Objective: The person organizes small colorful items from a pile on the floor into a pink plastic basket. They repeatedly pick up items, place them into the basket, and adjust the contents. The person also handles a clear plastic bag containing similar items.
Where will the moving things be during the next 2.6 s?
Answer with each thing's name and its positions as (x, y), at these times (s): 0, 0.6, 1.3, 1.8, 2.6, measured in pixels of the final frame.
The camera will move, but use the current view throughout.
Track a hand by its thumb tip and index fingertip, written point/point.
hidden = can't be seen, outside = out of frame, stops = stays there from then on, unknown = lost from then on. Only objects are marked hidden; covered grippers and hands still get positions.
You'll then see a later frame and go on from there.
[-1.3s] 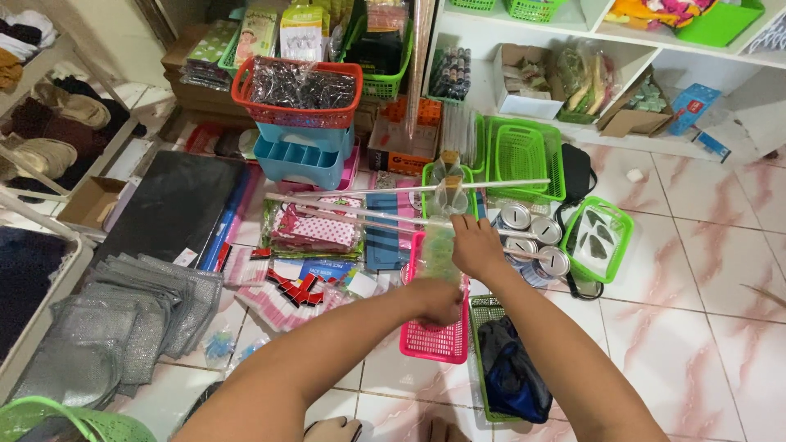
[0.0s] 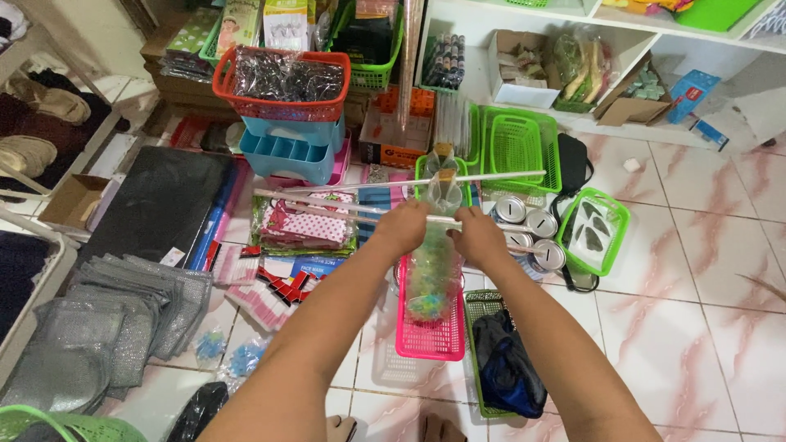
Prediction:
left hand: (416, 225)/(428, 215) (419, 231)/(415, 215) (420, 210)/(427, 223) (413, 194)/(448, 206) (408, 196)/(412, 206)
right hand: (451, 233)/(457, 222) (452, 245)/(455, 229) (451, 235)/(468, 226) (463, 207)/(448, 218) (466, 211)/(453, 226)

